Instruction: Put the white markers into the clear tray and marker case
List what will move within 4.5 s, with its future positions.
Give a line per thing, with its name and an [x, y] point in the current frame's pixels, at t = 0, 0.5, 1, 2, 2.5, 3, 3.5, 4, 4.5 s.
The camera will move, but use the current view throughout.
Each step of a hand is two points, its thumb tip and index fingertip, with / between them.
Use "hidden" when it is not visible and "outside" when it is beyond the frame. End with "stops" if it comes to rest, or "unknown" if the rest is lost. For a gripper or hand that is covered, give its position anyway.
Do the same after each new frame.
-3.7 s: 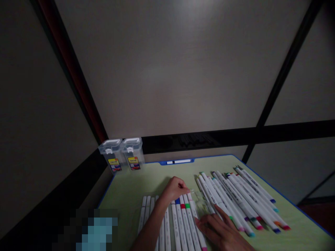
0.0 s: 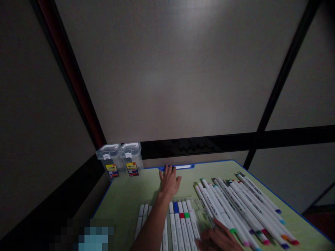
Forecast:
white marker with black band: [181, 167] [180, 169] [181, 172] [183, 182] [184, 193] [191, 209] [196, 219] stops
left hand: [180, 177]/[175, 167] [179, 176]/[177, 171] [176, 175]/[176, 174] [174, 177]/[174, 178] [172, 179]/[170, 184] [181, 183]/[178, 190] [189, 190]/[183, 190] [192, 193]/[184, 192] [191, 192]/[189, 195]

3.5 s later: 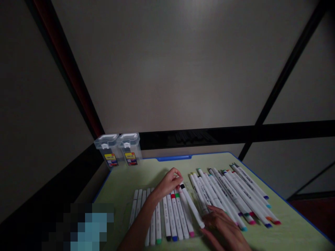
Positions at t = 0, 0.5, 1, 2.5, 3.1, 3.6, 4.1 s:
left hand: [185, 179]/[180, 178] [188, 181]/[180, 180] [187, 180]/[185, 183] [185, 187]/[185, 181] [187, 186]/[188, 183] [189, 192]/[188, 180] [187, 195]/[183, 183]
right hand: [207, 227]/[202, 229] [205, 234]/[192, 220] [208, 230]/[196, 219] [200, 232]/[190, 218] [199, 234]/[187, 219] [197, 236]/[189, 219] [199, 236]/[190, 213]

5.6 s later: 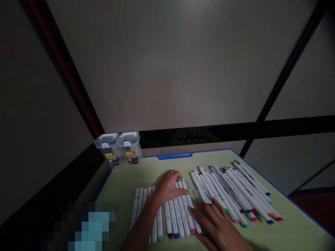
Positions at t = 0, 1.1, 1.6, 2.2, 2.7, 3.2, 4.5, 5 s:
white marker with black band: [192, 206] outside stops
left hand: [187, 195]/[182, 182] [184, 187]/[182, 182] [177, 178]/[180, 181] [176, 178]/[178, 182] [177, 182]/[181, 186] [189, 209]/[196, 214] [157, 222]/[160, 222] [156, 221]/[159, 222]
right hand: [199, 233]/[190, 212] [200, 232]/[191, 215] [200, 232]/[190, 215] [201, 232]/[191, 215] [201, 248]/[191, 222] [202, 244]/[198, 245] [207, 221]/[196, 224] [207, 220]/[197, 224]

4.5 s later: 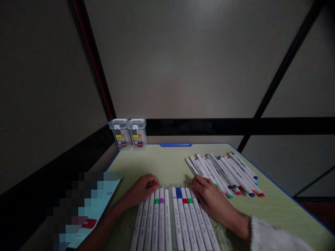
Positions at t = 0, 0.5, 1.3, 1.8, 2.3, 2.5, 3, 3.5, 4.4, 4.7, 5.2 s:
right hand: [198, 190]/[188, 192] [198, 190]/[190, 193] [198, 191]/[192, 194] [197, 189]/[191, 192] [191, 189]/[189, 190] [190, 189]/[189, 190] [191, 190]/[189, 191] [191, 190]/[188, 192] [191, 191]/[189, 192] [191, 191]/[189, 192] [191, 186]/[193, 190]

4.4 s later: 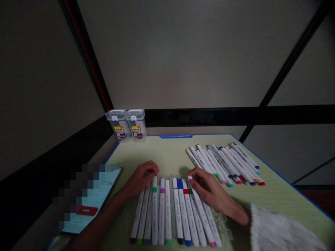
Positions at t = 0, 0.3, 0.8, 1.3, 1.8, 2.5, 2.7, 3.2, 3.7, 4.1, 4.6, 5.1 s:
white marker with pink end: [202, 211] [201, 210] [202, 211] [209, 206] [209, 207] [208, 201] [208, 201] [208, 200] [208, 202] [208, 202] [206, 202] [191, 199]
white marker with green band: [155, 208] [156, 209] [156, 209] [164, 206] [192, 212] [199, 209] [199, 208] [199, 211] [201, 212] stops
left hand: [155, 174]/[156, 178] [156, 176]/[158, 179] [160, 178]/[159, 177] [164, 172]/[161, 171] [183, 179]/[176, 179] [190, 178]/[187, 178] [188, 177]/[192, 177] [178, 190]/[193, 183] [178, 193]/[195, 190] [179, 189]/[193, 182] [161, 174]/[164, 175] [171, 182]/[173, 182]
right hand: [191, 180]/[188, 181] [191, 180]/[188, 181] [190, 176]/[193, 179] [195, 169]/[199, 174] [197, 167]/[199, 172] [198, 165]/[199, 170] [198, 165]/[200, 170] [199, 165]/[199, 169] [198, 165]/[199, 170] [198, 165]/[199, 170] [196, 167]/[199, 172] [194, 166]/[195, 171]

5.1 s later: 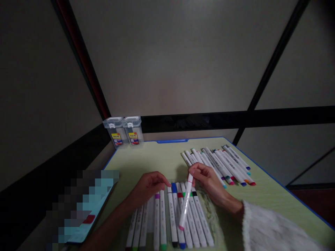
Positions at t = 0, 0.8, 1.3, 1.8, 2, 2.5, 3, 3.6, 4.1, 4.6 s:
white marker with pink end: [186, 202] [164, 207] [153, 201] [152, 215] [150, 216] stops
left hand: [167, 186]/[168, 187] [175, 202]/[170, 190] [159, 185]/[159, 174] [157, 191]/[156, 186] [155, 191]/[155, 186] [154, 195]/[155, 180] [155, 208]/[157, 181] [155, 210]/[158, 183] [155, 210]/[158, 185] [149, 178]/[149, 179]
right hand: [188, 169]/[190, 174] [181, 188]/[178, 184] [182, 184]/[182, 183] [182, 186]/[183, 186] stops

